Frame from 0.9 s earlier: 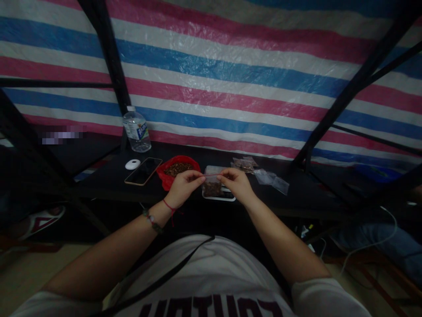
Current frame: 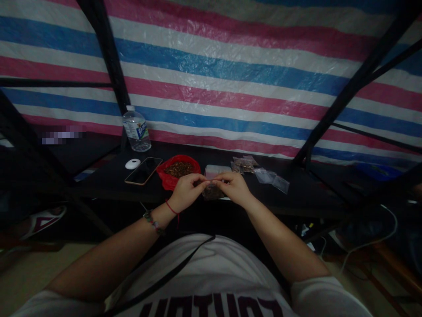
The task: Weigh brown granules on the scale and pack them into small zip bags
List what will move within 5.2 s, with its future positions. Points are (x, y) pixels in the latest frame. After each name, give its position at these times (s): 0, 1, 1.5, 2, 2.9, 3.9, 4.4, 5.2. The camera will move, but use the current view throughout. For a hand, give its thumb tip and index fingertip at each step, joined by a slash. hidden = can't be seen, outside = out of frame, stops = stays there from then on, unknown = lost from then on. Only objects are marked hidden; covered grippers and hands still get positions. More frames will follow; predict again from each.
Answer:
small zip bag filled with brown granules: (212, 189) (246, 155) (252, 175) stops
left hand: (209, 182)/(208, 183) (198, 172)/(198, 169) (176, 171)/(181, 171) (194, 171)/(185, 164) (192, 166)/(190, 169) (187, 179)/(185, 175) (187, 169)/(188, 163) (185, 166)/(188, 158)
right hand: (213, 182)/(211, 183) (245, 159)/(247, 157) (256, 169)/(259, 171) (239, 168)/(238, 168) (218, 175)/(218, 166) (192, 175)/(189, 172) (189, 175)/(187, 171) (187, 173)/(185, 168)

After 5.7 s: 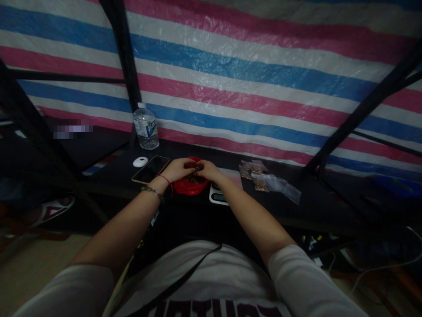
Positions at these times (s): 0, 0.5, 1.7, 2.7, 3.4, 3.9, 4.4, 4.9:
right hand: (196, 174)/(194, 169) (195, 175)/(194, 169) (195, 175)/(195, 168) (197, 174)/(195, 167) (195, 174)/(195, 168) (204, 173)/(203, 166) (202, 175)/(200, 166) (196, 178)/(193, 173)

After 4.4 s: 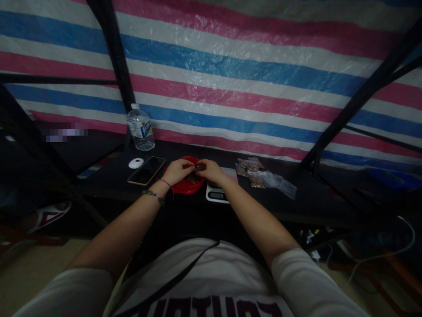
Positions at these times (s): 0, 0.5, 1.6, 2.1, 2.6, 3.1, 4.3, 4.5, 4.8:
small clear measuring cup: (200, 166) (197, 169) (196, 168) (203, 163) (229, 173) stops
small clear zip bag: hidden hidden hidden hidden hidden (277, 180) (273, 175) (273, 174) (280, 167)
left hand: (194, 167)/(195, 167) (194, 170)/(195, 169) (193, 169)/(194, 170) (189, 162)/(191, 162) (193, 178)/(192, 174) (193, 175)/(193, 173) (195, 172)/(195, 173) stops
right hand: (198, 174)/(196, 165) (192, 178)/(190, 172) (192, 176)/(190, 170) (200, 170)/(201, 163) (226, 177)/(229, 170) (251, 166)/(251, 164) unknown

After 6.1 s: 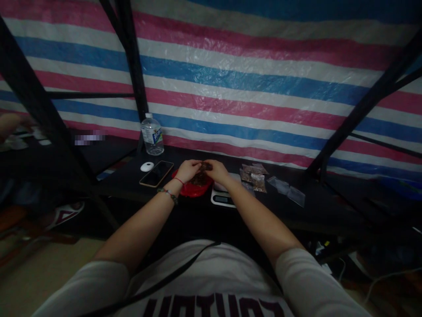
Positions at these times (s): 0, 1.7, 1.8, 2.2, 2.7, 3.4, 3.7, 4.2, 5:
small clear measuring cup: (206, 166) (233, 176) stops
small clear zip bag: (248, 188) (248, 188) (248, 188) (248, 188) (251, 195) (236, 184) (233, 187) (233, 179) (226, 189)
left hand: (203, 164)/(205, 163) (192, 177)/(198, 175) (193, 177)/(199, 175) (212, 172)/(213, 172) (210, 178)/(212, 179) (222, 184)/(224, 177) (224, 186)/(223, 177) (219, 181)/(216, 179) (224, 187)/(222, 186)
right hand: (207, 171)/(202, 164) (229, 180)/(230, 172) (231, 179)/(233, 168) (250, 206)/(244, 193) (253, 202)/(251, 199) (239, 179)/(237, 176) (232, 182)/(230, 179) (238, 176)/(239, 177) (225, 188)/(215, 182)

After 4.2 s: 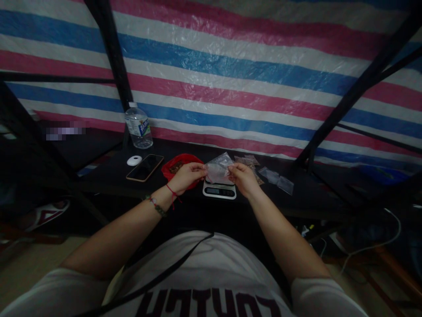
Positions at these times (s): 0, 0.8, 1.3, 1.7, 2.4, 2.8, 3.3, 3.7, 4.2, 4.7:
small clear measuring cup: (223, 168) (223, 168) (223, 168) (223, 168) (223, 168) (223, 169) (208, 156) (193, 155) (195, 154) (190, 166)
small clear zip bag: (219, 168) (212, 178) (211, 181) (213, 181) (209, 183) (198, 173) (190, 165) (187, 161) (175, 156) (176, 167)
left hand: (209, 173)/(207, 171) (215, 179)/(213, 177) (210, 186)/(209, 191) (216, 196)/(220, 174) (213, 194)/(215, 177) (205, 180)/(203, 167) (198, 170)/(194, 158) (196, 166)/(192, 157) (179, 153)/(178, 150) (180, 173)/(179, 169)
right hand: (229, 167)/(230, 169) (216, 180)/(206, 174) (216, 187)/(210, 187) (210, 190)/(210, 185) (211, 188)/(208, 178) (223, 169)/(227, 159) (204, 164)/(204, 151) (195, 157)/(189, 153) (196, 160)/(191, 146) (195, 165)/(189, 164)

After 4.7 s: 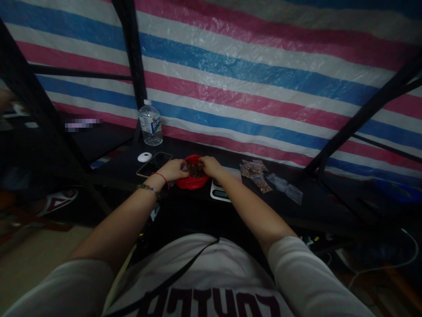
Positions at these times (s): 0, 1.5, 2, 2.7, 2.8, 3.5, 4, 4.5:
small clear zip bag: (185, 166) (184, 168) (181, 160) (183, 170) (184, 169) (181, 160) (180, 158) (184, 162)
left hand: (189, 173)/(188, 169) (187, 173)/(189, 169) (189, 159)/(187, 153) (188, 176)/(190, 169) (189, 176)/(191, 170) (190, 161)/(188, 156) (188, 158)/(185, 153) (190, 165)/(189, 157)
right hand: (203, 166)/(197, 164) (194, 173)/(192, 173) (193, 171)/(192, 163) (200, 174)/(194, 172) (197, 174)/(193, 173) (193, 172)/(192, 164) (192, 168)/(195, 160) (200, 167)/(201, 159)

